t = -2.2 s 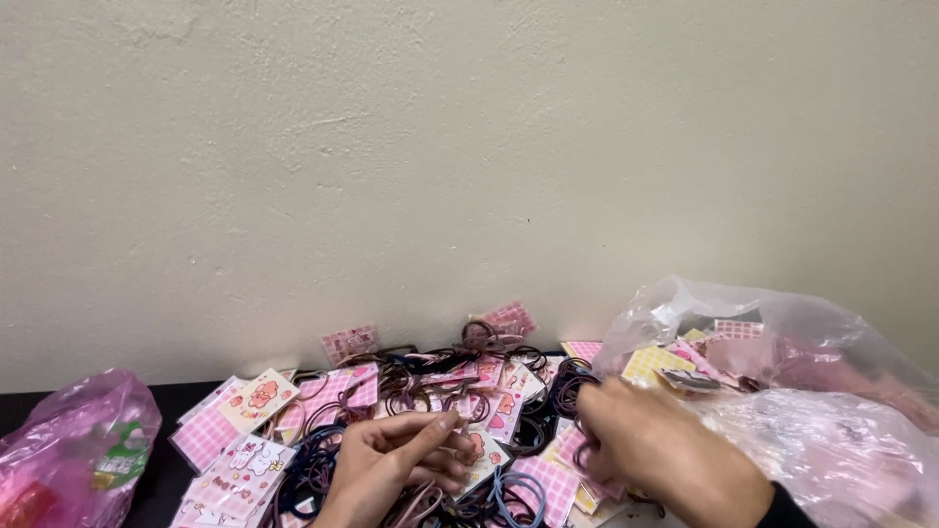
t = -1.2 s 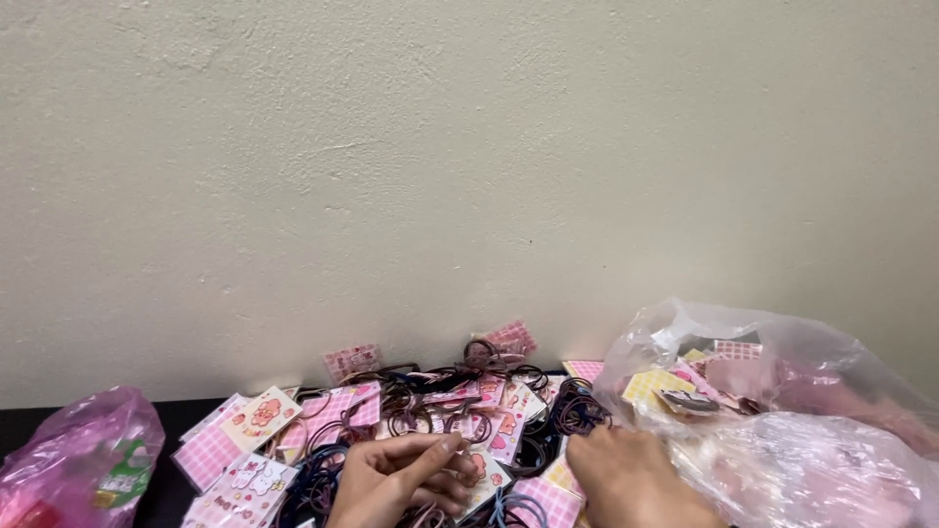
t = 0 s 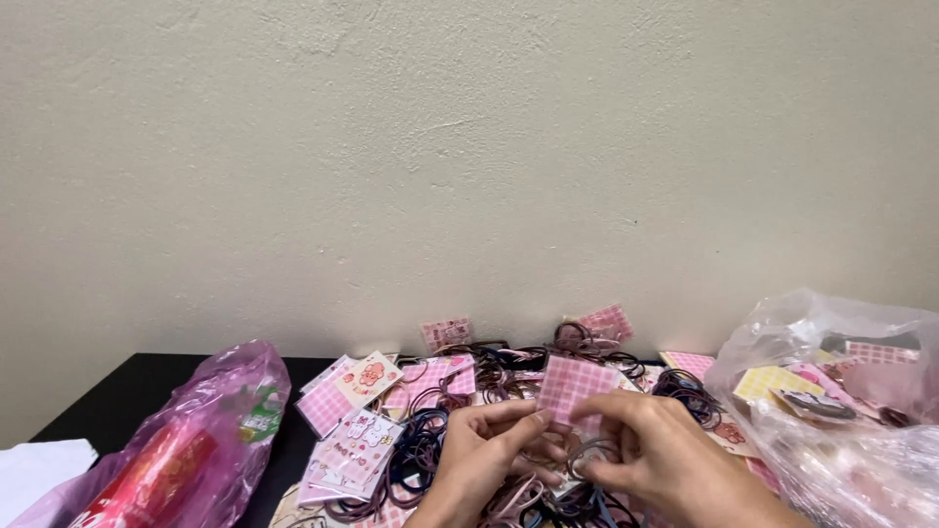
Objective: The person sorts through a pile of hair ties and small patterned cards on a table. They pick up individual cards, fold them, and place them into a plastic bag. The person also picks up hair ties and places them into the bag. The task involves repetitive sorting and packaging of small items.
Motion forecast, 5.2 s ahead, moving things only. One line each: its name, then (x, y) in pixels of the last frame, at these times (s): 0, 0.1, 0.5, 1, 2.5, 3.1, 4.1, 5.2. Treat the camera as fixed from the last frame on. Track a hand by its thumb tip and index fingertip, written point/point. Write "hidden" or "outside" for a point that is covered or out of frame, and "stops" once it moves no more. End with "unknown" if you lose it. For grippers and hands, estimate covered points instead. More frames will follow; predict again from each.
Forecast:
pink checkered card: (575, 390) (571, 397) (563, 404) (557, 431) (560, 440) (557, 433) (556, 445) (557, 459)
brown hair tie: (594, 458) (594, 459) (610, 415) (612, 397) (581, 439) (575, 431) (590, 410) (564, 438)
left hand: (552, 419)/(562, 419) (555, 416)/(559, 425) (561, 430)/(562, 426) (547, 426)/(537, 418) (569, 455)/(566, 415) (564, 439)/(560, 408) (558, 423)/(563, 402) (569, 446)/(560, 420)
right hand: (584, 475)/(567, 431) (586, 494)/(582, 460) (585, 417)/(578, 422) (598, 414)/(590, 396) (572, 442)/(562, 406) (572, 448)/(570, 404) (588, 426)/(580, 395) (572, 428)/(566, 410)

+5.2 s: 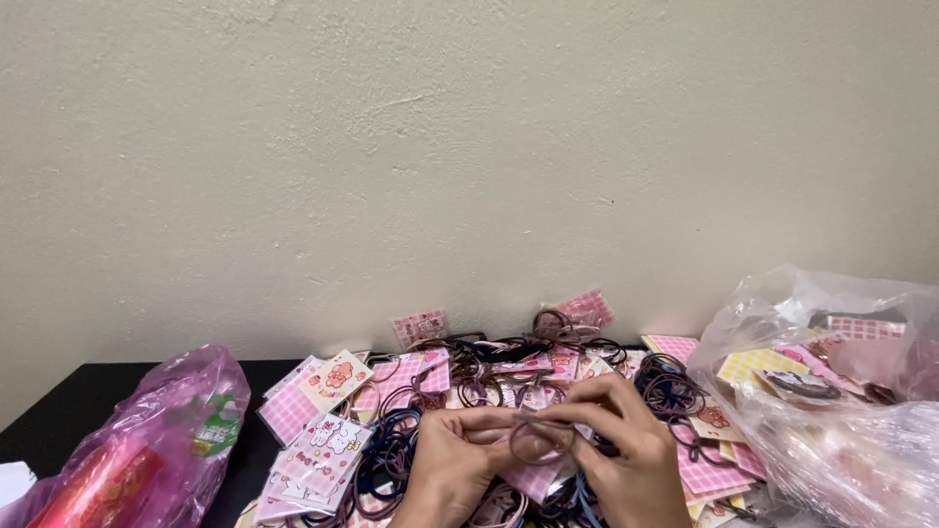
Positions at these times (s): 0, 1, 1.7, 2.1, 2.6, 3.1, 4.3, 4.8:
pink checkered card: (534, 462) (525, 457) (517, 429) (519, 416) (508, 407) (528, 405) (535, 405) (537, 402)
brown hair tie: (540, 440) (543, 410) (553, 388) (564, 386) (550, 392) (563, 389) (577, 413) hidden
left hand: (546, 447)/(537, 419) (536, 442)/(529, 407) (530, 427)/(521, 401) (529, 429)/(525, 414) (528, 430)/(530, 419) (529, 423)/(538, 409) (531, 416)/(548, 414) (536, 431)/(545, 415)
right hand: (548, 428)/(542, 410) (532, 429)/(525, 413) (555, 418)/(549, 398) (557, 416)/(554, 402) (543, 428)/(530, 425) (552, 420)/(532, 413) (535, 438)/(524, 445) (569, 422)/(569, 376)

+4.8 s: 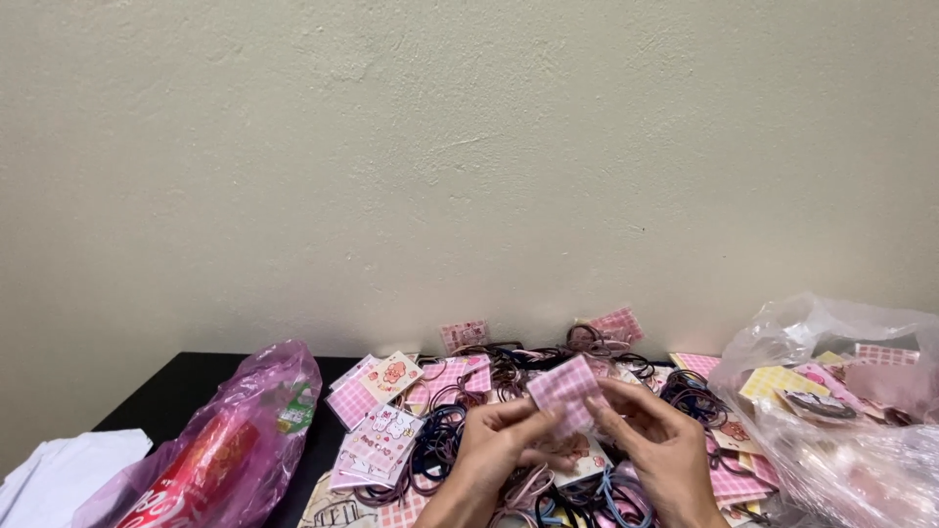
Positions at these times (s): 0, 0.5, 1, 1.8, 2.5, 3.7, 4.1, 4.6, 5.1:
pink checkered card: (566, 396) (570, 412) (571, 408) (574, 407) (562, 429) (826, 358) hidden hidden hidden
clear plastic bag: (836, 414) (836, 414) (836, 414) (836, 414) (836, 414) (836, 414) outside outside outside
left hand: (566, 419)/(573, 408) (574, 416)/(581, 419) (576, 421)/(578, 405) (575, 414)/(582, 402) (566, 410)/(569, 411) (542, 416)/(561, 423) (553, 425)/(558, 423) (557, 424)/(562, 422) (562, 424)/(567, 422)
right hand: (594, 416)/(596, 376) (604, 400)/(605, 375) (623, 385)/(593, 399) (607, 403)/(606, 386) (589, 412)/(593, 373) (886, 349)/(891, 344) (819, 406)/(808, 411) (853, 413)/(858, 410) outside

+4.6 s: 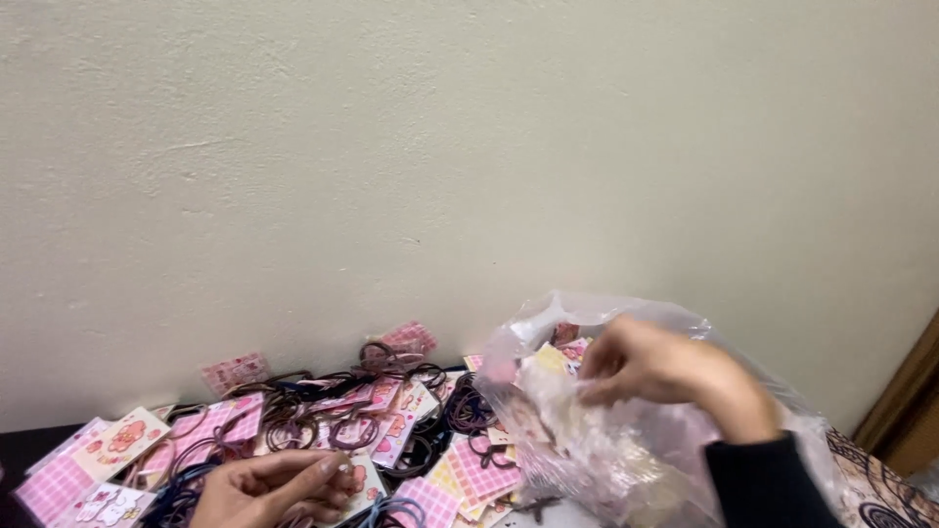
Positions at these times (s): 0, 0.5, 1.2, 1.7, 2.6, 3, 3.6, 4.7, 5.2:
clear plastic bag: (646, 418) (675, 403) (588, 397) stops
pink checkered card with cartoon front: (110, 509) (110, 509) (110, 509) (110, 509) (110, 509) (110, 509) (110, 509) outside outside
left hand: (335, 464)/(346, 458) (341, 462)/(350, 459) (322, 438)/(346, 464) (203, 378)/(313, 395) (274, 398)/(388, 421) outside/(186, 239) outside/(198, 284) outside/(85, 489) outside/(74, 459)
right hand: (583, 401)/(589, 397) (735, 361)/(736, 352) (369, 460)/(359, 427) (370, 442)/(361, 392) (423, 358)/(383, 366) (511, 250)/(461, 280) (450, 307)/(393, 302) (387, 372)/(364, 361) (354, 445)/(354, 433)

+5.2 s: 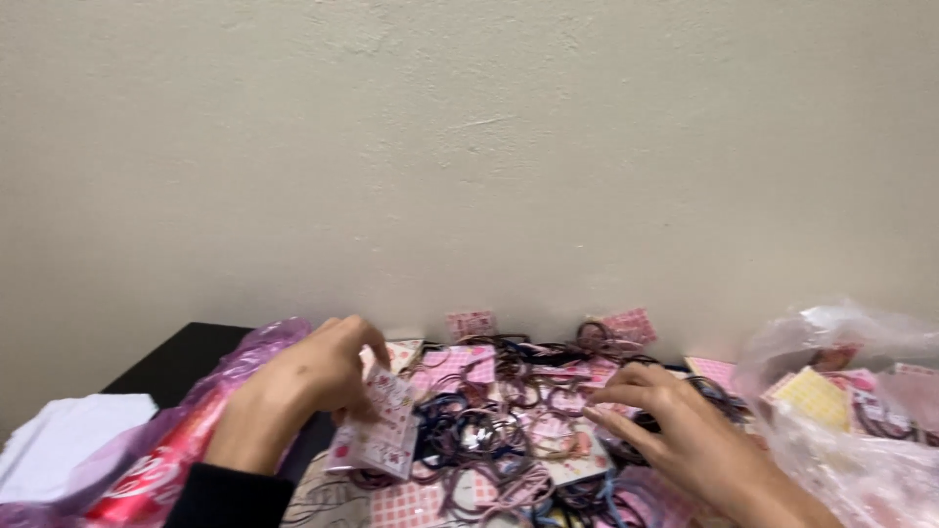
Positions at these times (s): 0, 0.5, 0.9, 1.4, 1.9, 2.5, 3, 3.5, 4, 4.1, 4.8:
pink checkered card with cartoon front: (376, 422) (400, 345) (449, 326) (505, 303) (490, 306) (471, 311) (542, 328) (542, 341) (553, 371) (562, 377) (560, 384)
light blue hair tie: (629, 508) (629, 508) (629, 508) (629, 508) (589, 476) (558, 447) (599, 332) (599, 323) (576, 373) (581, 371) (585, 386)
left hand: (367, 420)/(382, 367) (381, 364)/(416, 292) (358, 320)/(379, 350) (458, 326)/(502, 301) (468, 325)/(461, 349) (467, 324)/(460, 344) (551, 334)/(530, 381) (547, 359)/(550, 347) (589, 379)/(585, 396) (588, 383)/(590, 400) (573, 395)/(586, 409)
right hand: (592, 415)/(583, 403) (597, 405)/(587, 364) (566, 421)/(546, 365) (587, 445)/(565, 426) (593, 451)/(586, 444) (577, 432)/(572, 423) (632, 354)/(620, 349) (630, 337)/(628, 315) (577, 370)/(571, 339) (577, 371)/(569, 341) (581, 380)/(567, 359)

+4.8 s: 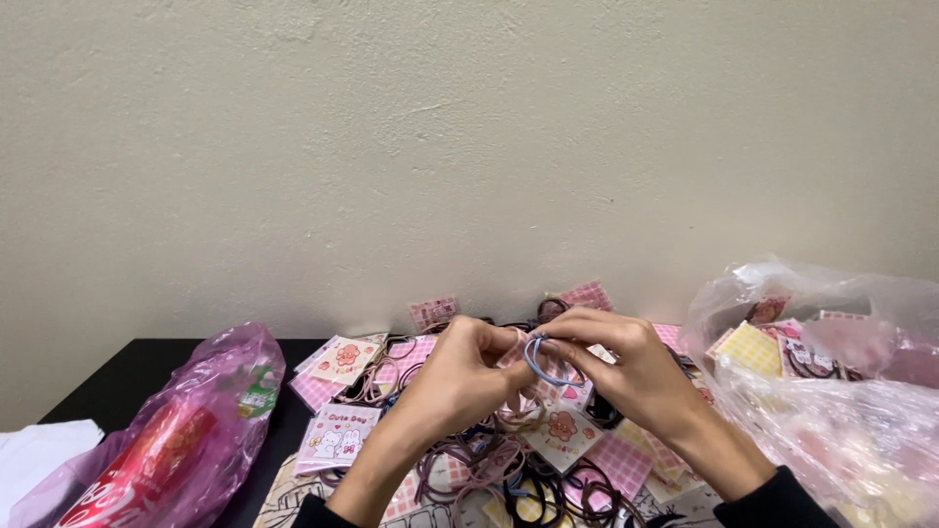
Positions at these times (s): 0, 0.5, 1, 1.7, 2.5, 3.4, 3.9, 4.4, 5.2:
pink checkered card with cartoon front: (525, 359) (519, 352) (519, 348) (488, 338) (502, 348) (515, 339) (502, 334) (541, 336) (549, 343)
light blue hair tie: (550, 359) (549, 358) (566, 340) (514, 354) (547, 339) (554, 329) (550, 333) (585, 315) (584, 323)
left hand: (539, 369)/(552, 381) (559, 355)/(551, 385) (528, 356)/(527, 355) (527, 347)/(517, 330) (555, 356)/(534, 316) (572, 357)/(541, 297) (553, 348)/(541, 310) (540, 334)/(541, 320) (549, 347)/(554, 337)
right hand: (546, 354)/(531, 336) (548, 359)/(542, 327) (573, 338)/(565, 314) (530, 353)/(527, 325) (542, 339)/(544, 328) (549, 331)/(547, 318) (572, 296)/(524, 309) (564, 322)/(553, 311) (553, 331)/(540, 320)

